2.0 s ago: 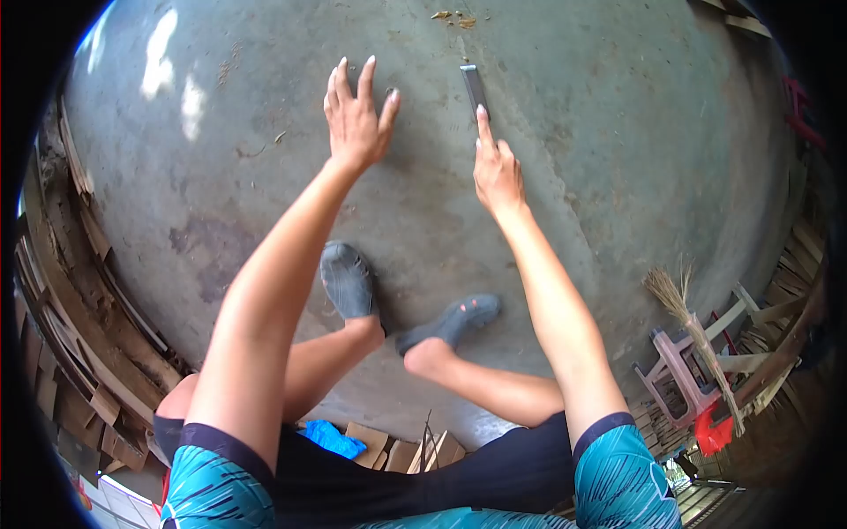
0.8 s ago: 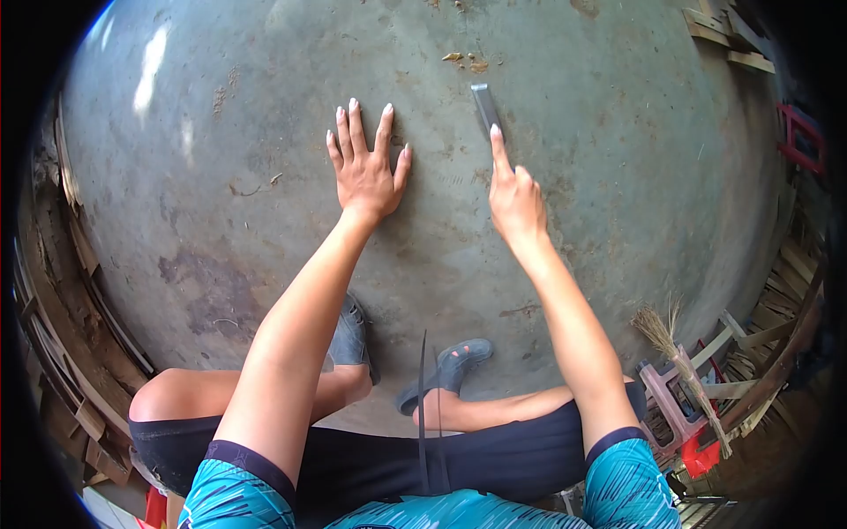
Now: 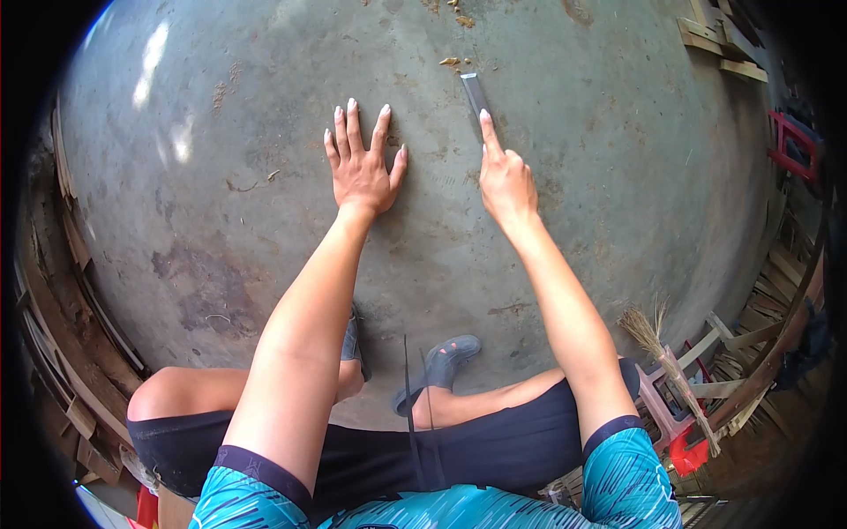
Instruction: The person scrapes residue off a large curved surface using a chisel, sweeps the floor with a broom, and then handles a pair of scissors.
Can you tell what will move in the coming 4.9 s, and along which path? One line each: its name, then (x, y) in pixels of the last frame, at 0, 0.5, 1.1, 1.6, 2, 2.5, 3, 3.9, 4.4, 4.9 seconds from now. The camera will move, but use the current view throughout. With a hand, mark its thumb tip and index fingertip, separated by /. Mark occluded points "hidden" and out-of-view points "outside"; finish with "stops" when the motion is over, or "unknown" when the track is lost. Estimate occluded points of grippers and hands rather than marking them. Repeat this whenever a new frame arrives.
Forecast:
metal chisel with blue handle: (486, 122) (479, 120) (475, 124) (473, 120) (473, 122) (464, 111) (463, 138) (512, 126) (475, 50) (480, 56)
right hand: (491, 157)/(488, 116) (483, 156)/(481, 113) (484, 161)/(477, 116) (481, 159)/(477, 110) (480, 160)/(474, 114) (471, 150)/(467, 104) (463, 171)/(465, 131) (508, 154)/(513, 119) (479, 76)/(478, 46) (491, 86)/(483, 50)

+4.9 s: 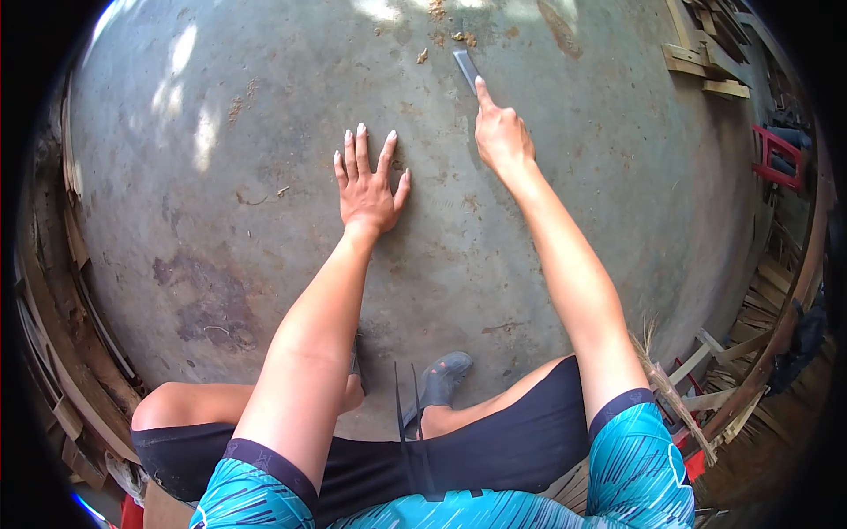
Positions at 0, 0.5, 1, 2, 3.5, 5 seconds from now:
metal chisel with blue handle: (480, 89) (459, 64) (457, 84) (454, 85) (451, 75) (457, 49)
right hand: (489, 116)/(483, 83) (469, 99)/(466, 60) (465, 112)/(465, 76) (459, 110)/(461, 81) (446, 91)/(458, 86) (454, 58)/(463, 80)

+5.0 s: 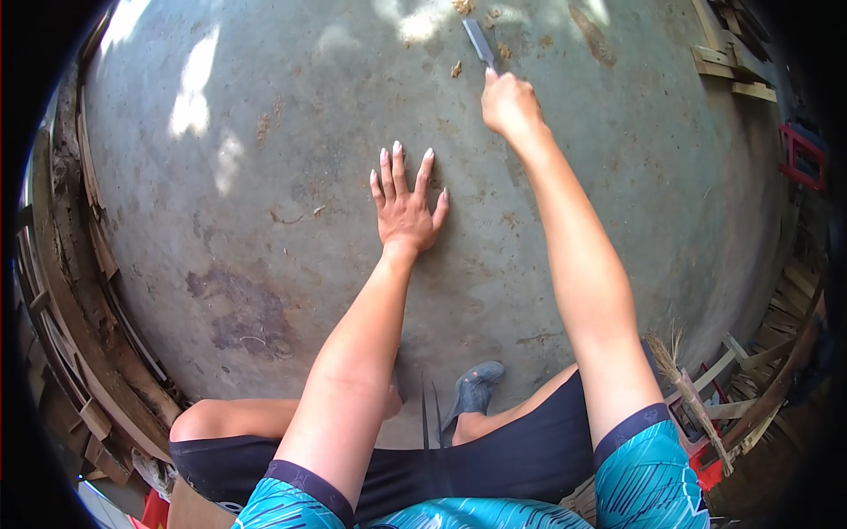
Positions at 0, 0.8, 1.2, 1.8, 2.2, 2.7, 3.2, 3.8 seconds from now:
metal chisel with blue handle: (491, 63) (478, 32) (477, 27) (508, 16) (506, 10) stops
right hand: (489, 73)/(498, 95) (474, 39)/(486, 59) (476, 34)/(489, 54) (503, 17)/(513, 34) (503, 11)/(511, 30) (504, 21)/(511, 39) (500, 13)/(509, 25) (498, 11)/(507, 24)

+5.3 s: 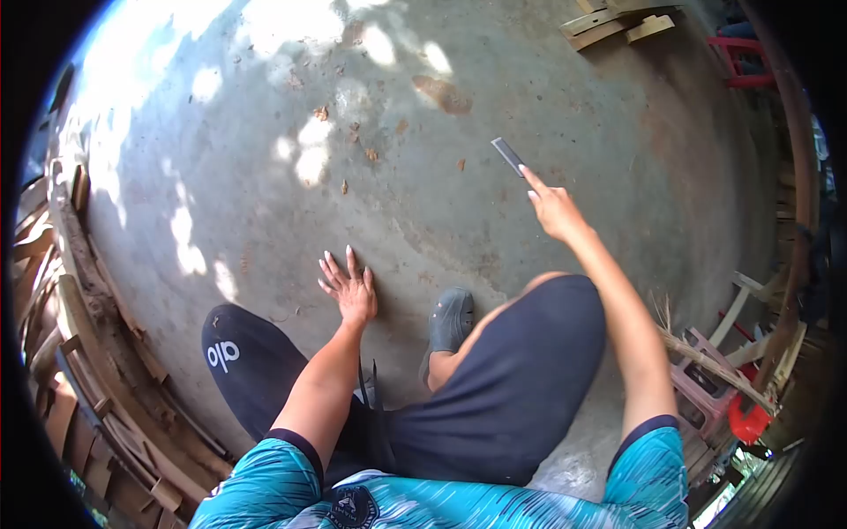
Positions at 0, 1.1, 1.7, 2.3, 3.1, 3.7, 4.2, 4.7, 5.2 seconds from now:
metal chisel with blue handle: (525, 173) (482, 143) (481, 129) (489, 133) (486, 127) (494, 126) (486, 122) (486, 123) (495, 127)
left hand: (366, 267)/(344, 247) (370, 159)/(344, 144) stops
right hand: (533, 192)/(526, 163) (488, 166)/(484, 140) (487, 153)/(482, 126) (499, 156)/(487, 131) (499, 147)/(484, 124) (509, 145)/(492, 123) (504, 140)/(485, 120) (500, 141)/(483, 120) (509, 146)/(493, 125)

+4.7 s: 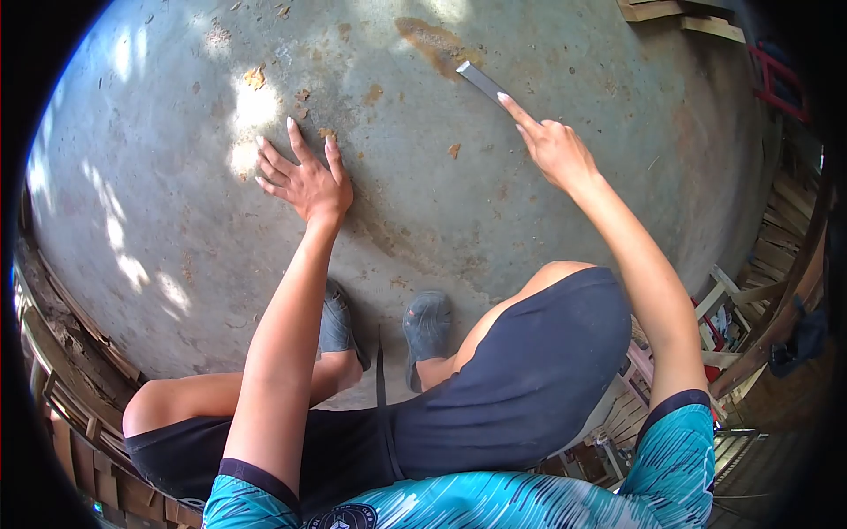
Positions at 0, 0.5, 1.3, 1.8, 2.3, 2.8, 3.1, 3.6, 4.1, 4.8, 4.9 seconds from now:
metal chisel with blue handle: (506, 101) (516, 106) (468, 45) outside outside outside outside outside outside outside outside
right hand: (521, 130)/(503, 97) (531, 137)/(515, 104) (483, 72)/(470, 40) (353, 7)/outside outside outside outside (308, 4)/outside outside outside (297, 14)/outside

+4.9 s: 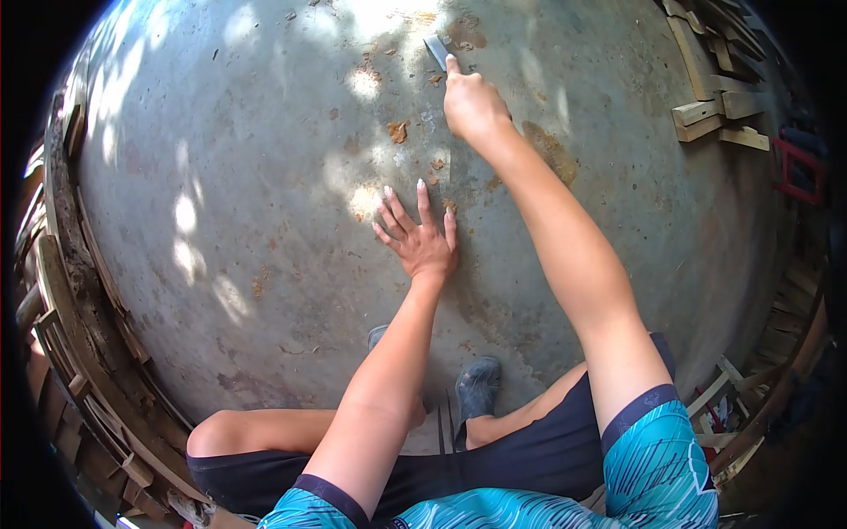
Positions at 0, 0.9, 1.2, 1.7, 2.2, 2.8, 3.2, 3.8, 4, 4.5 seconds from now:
metal chisel with blue handle: (450, 66) (461, 77) (452, 92) (425, 62) (381, 41) (391, 58) (389, 67) (391, 53) (383, 83) (385, 62)
right hand: (461, 92)/(457, 60) (466, 81)/(475, 87) (447, 86)/(458, 98) outside (487, 26)/outside stops

